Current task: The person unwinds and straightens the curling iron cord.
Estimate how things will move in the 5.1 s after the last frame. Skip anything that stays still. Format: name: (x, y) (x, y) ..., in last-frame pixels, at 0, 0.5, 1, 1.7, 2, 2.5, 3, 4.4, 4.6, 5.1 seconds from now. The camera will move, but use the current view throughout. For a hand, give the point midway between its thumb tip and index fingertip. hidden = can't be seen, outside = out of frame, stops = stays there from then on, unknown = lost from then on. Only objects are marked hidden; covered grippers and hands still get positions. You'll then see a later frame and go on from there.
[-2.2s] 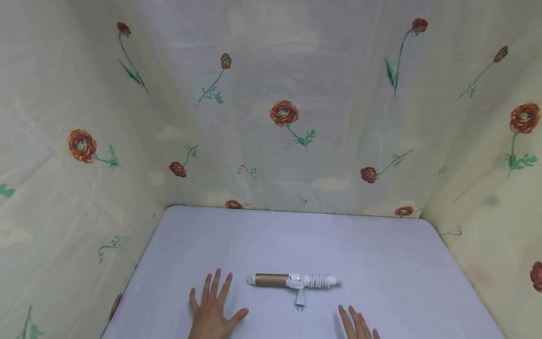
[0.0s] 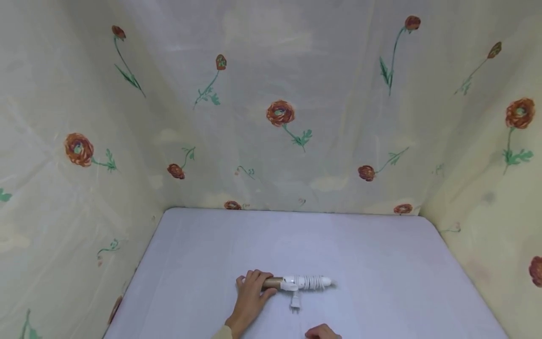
white and gold curling iron with cord: (289, 283) (287, 278) (285, 281) (285, 274) (282, 266) (283, 261) (280, 264) (278, 284) (279, 286) (280, 278)
left hand: (286, 274) (282, 270) (280, 273) (282, 267) (280, 259) (281, 256) (278, 257) (274, 274) (275, 275) (275, 270)
right hand: (313, 326) (312, 307) (304, 287) (300, 277) (302, 270) (306, 265) (305, 261) (316, 259) (317, 262) (319, 268)

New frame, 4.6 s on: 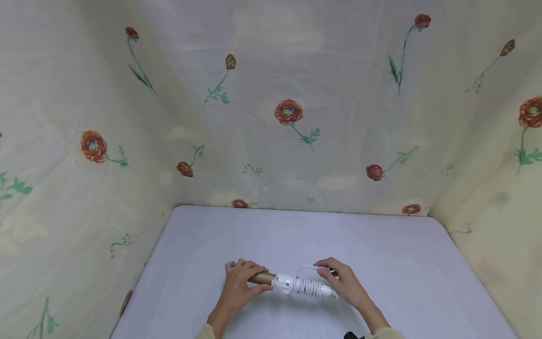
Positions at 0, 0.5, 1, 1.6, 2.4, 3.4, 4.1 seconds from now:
white and gold curling iron with cord: (285, 283) (286, 276) (286, 271) (286, 267) stops
left hand: (281, 273) (281, 268) (283, 264) (282, 260) (285, 259) (282, 257) (281, 257)
right hand: (323, 260) (325, 267) (320, 277) (313, 289) (312, 286) (312, 271) (316, 262)

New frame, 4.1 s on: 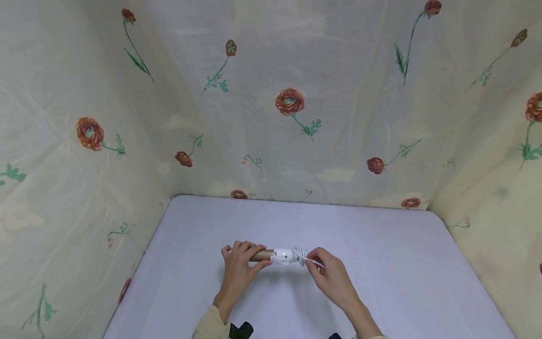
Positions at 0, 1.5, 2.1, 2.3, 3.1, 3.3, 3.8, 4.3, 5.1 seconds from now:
white and gold curling iron with cord: (283, 256) (284, 270) (283, 272) (283, 274) (285, 272) (285, 270) (284, 263) stops
left hand: (280, 249) (279, 260) (278, 263) (278, 263) (279, 262) (279, 260) (278, 255) stops
right hand: (314, 255) (320, 241) (319, 245) (318, 249) (316, 264) (314, 268) (307, 274) (300, 277) (302, 271)

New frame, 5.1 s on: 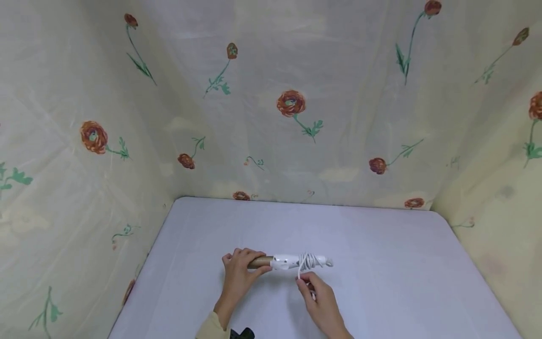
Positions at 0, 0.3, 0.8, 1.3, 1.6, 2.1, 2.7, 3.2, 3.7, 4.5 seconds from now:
right hand: (305, 272) (304, 277) (307, 275) (312, 268) (315, 261) (316, 255) (323, 247) (324, 245) (323, 249) (320, 262)

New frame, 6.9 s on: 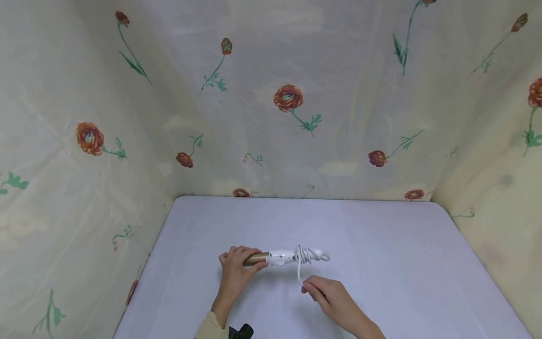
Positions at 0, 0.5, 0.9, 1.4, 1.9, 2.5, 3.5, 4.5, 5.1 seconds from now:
white and gold curling iron with cord: (279, 257) (280, 260) (282, 263) (282, 267) (282, 269) (282, 261) (279, 252) (278, 255) (277, 256)
right hand: (311, 281) (321, 264) (328, 253) (330, 241) (332, 241) (324, 259) (317, 272) (309, 280) (320, 268)

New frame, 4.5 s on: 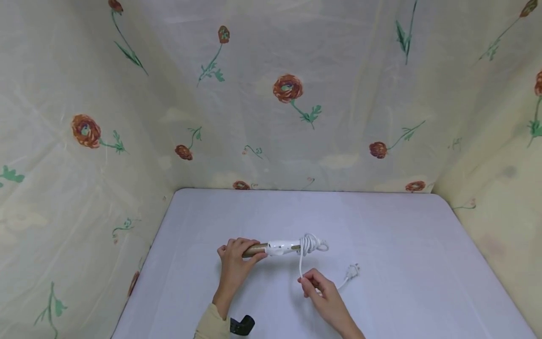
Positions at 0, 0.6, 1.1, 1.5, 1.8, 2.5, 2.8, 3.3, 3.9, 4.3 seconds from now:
white and gold curling iron with cord: (278, 248) (277, 249) (279, 255) (280, 263) (282, 268) (281, 268) (281, 265) (280, 259) (275, 251) (276, 248)
left hand: (274, 243) (274, 244) (274, 248) (275, 253) (278, 258) (277, 258) (276, 256) (276, 251) (272, 246) (272, 244)
right hand: (309, 272) (319, 261) (322, 246) (323, 238) (321, 235) (319, 243) (318, 249) (318, 259) (306, 273) (304, 281)

